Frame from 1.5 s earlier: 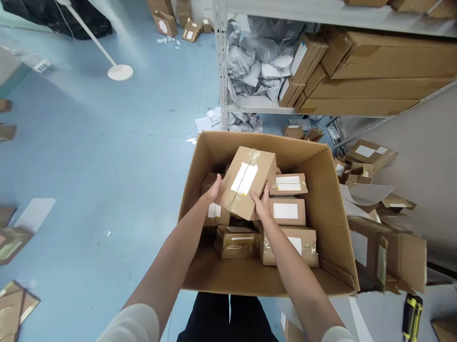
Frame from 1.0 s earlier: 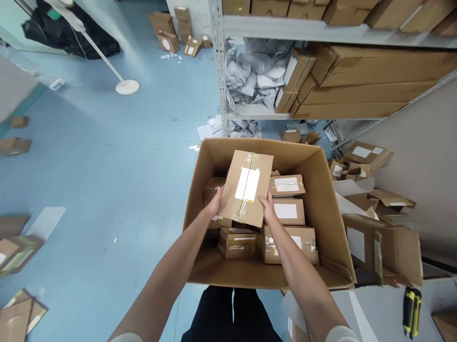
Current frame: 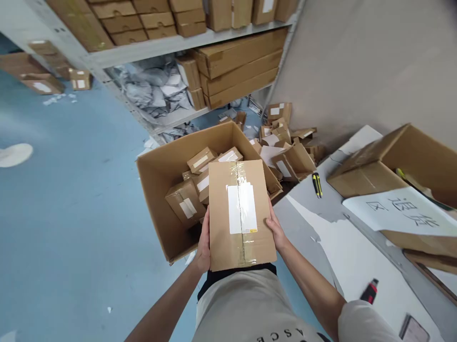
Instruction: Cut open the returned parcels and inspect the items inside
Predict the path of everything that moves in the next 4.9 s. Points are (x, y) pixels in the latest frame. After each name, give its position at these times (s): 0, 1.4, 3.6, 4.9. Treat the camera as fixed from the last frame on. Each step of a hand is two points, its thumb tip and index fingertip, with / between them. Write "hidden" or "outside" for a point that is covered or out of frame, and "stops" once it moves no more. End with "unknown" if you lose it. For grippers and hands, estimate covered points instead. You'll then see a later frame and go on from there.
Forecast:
taped cardboard parcel with white labels: (240, 214) (397, 272) hidden (363, 253)
left hand: (207, 238)/(207, 212) (383, 255)/(374, 244) unknown
right hand: (267, 221)/(265, 199) (425, 304)/(413, 286) unknown

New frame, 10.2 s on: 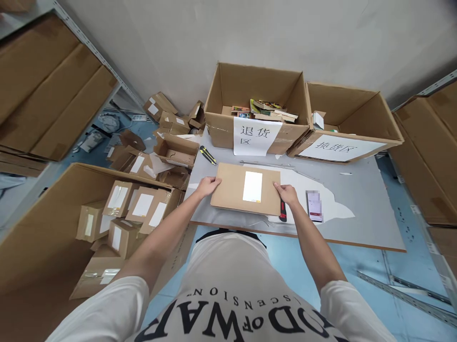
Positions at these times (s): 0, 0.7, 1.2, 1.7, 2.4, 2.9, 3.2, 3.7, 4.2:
left hand: (222, 181)/(221, 185) (216, 206)/(218, 196) (218, 208)/(219, 203) (218, 191)/(219, 185) (227, 185)/(224, 181) (224, 185)/(220, 181) (223, 186)/(220, 184) (223, 186)/(220, 183) (224, 198)/(218, 184)
right hand: (274, 184)/(277, 196) (279, 213)/(282, 203) (271, 216)/(269, 215) (283, 198)/(281, 194) (283, 188)/(282, 192) (299, 205)/(301, 203) (304, 215)/(308, 208) (302, 212)/(306, 205) (279, 212)/(283, 206)

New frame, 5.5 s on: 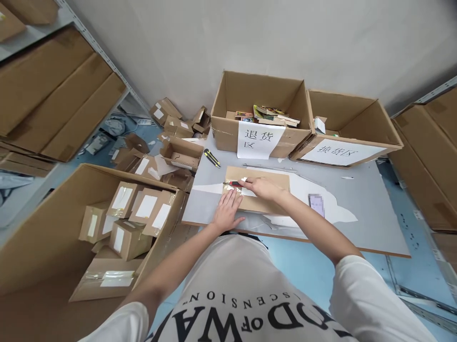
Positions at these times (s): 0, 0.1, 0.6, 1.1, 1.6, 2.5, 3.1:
red and black utility knife: (241, 183) (240, 184) (240, 183) (247, 185) (308, 194) (303, 204) (302, 203)
right hand: (252, 188)/(238, 183) (251, 188)/(237, 183) (248, 187)/(237, 183) (255, 186)/(244, 185) (320, 195)/(298, 194) (307, 208)/(305, 201) (308, 206)/(306, 200)

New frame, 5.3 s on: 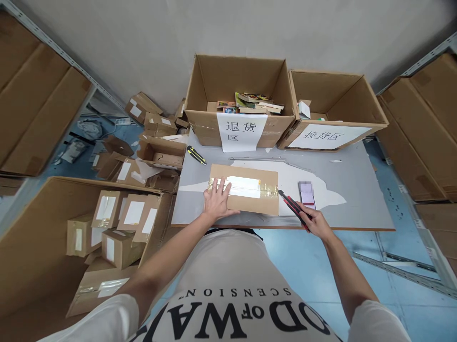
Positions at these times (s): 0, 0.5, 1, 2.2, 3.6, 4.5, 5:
taped cardboard parcel with white labels: (243, 189) (243, 189) (245, 191) (241, 183) (243, 177) (236, 181) (235, 183)
red and black utility knife: (293, 208) (293, 224) (302, 227) (281, 165) (269, 219) (274, 163) (278, 169)
left hand: (240, 212)/(230, 184) (240, 213)/(232, 185) (232, 194)/(226, 176) (210, 198)/(207, 194) (231, 146)/(230, 144) (203, 193)/(201, 189) (204, 199)/(198, 189)
right hand: (299, 212)/(296, 203) (296, 228)/(292, 217) (304, 229)/(303, 222) (280, 162)/(281, 163) (273, 220)/(271, 213) (273, 161)/(274, 159) (277, 169)/(278, 167)

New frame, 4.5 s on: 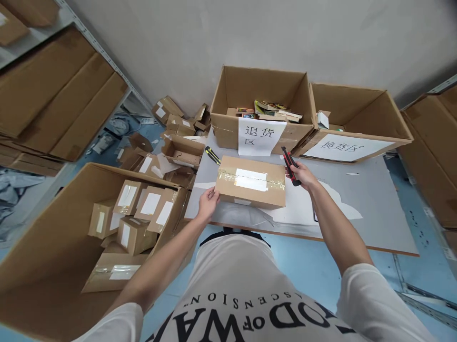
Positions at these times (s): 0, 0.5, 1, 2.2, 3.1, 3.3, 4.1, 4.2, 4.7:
red and black utility knife: (291, 167) (295, 173) (295, 200) (303, 208) (313, 223) (302, 212) (290, 207) stops
left hand: (219, 190)/(217, 187) (219, 196)/(214, 187) (251, 202)/(245, 173) (250, 205)/(243, 175) (249, 206)/(244, 177) (250, 207)/(245, 179) unknown
right hand: (288, 166)/(289, 165) (292, 174)/(292, 172) (295, 200)/(293, 191) (301, 213)/(295, 203) (316, 219)/(313, 214) (299, 217)/(303, 208) (293, 194)/(304, 184) (281, 187)/(288, 172) (260, 174)/(258, 171)

